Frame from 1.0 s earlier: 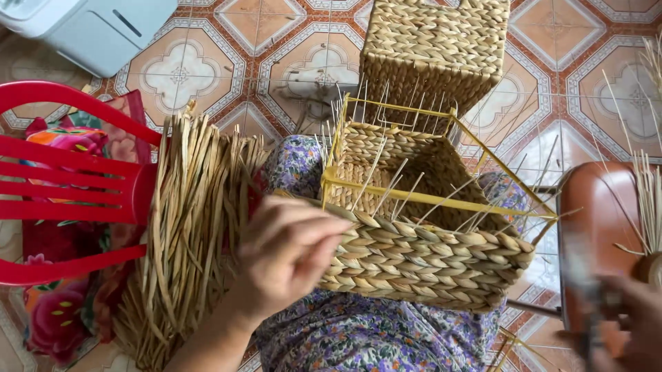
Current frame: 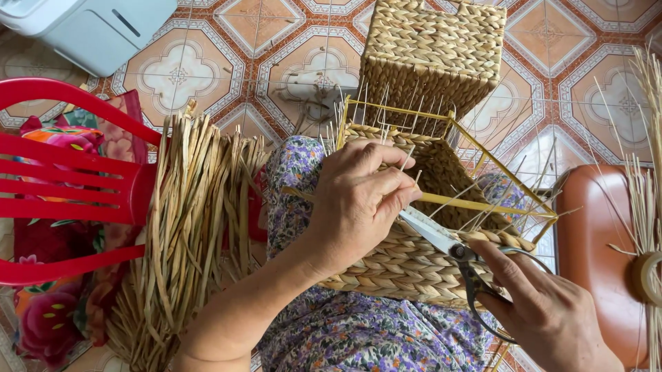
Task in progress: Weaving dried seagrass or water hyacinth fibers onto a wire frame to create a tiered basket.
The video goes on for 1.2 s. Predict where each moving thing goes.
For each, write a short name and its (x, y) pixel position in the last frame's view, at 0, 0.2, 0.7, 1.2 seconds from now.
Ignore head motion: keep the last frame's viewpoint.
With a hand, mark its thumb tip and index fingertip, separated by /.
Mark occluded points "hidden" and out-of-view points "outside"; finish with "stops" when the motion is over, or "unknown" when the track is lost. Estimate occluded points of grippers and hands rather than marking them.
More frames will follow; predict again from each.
metal scissors with black handles: (460, 253) (463, 258) (485, 269) (474, 265)
left hand: (418, 195)/(407, 194) (410, 179)/(401, 179) (439, 218)/(431, 194) (441, 208)/(435, 201)
right hand: (476, 297)/(475, 238) (482, 300)/(480, 248) (488, 317)/(498, 256) (494, 307)/(492, 254)

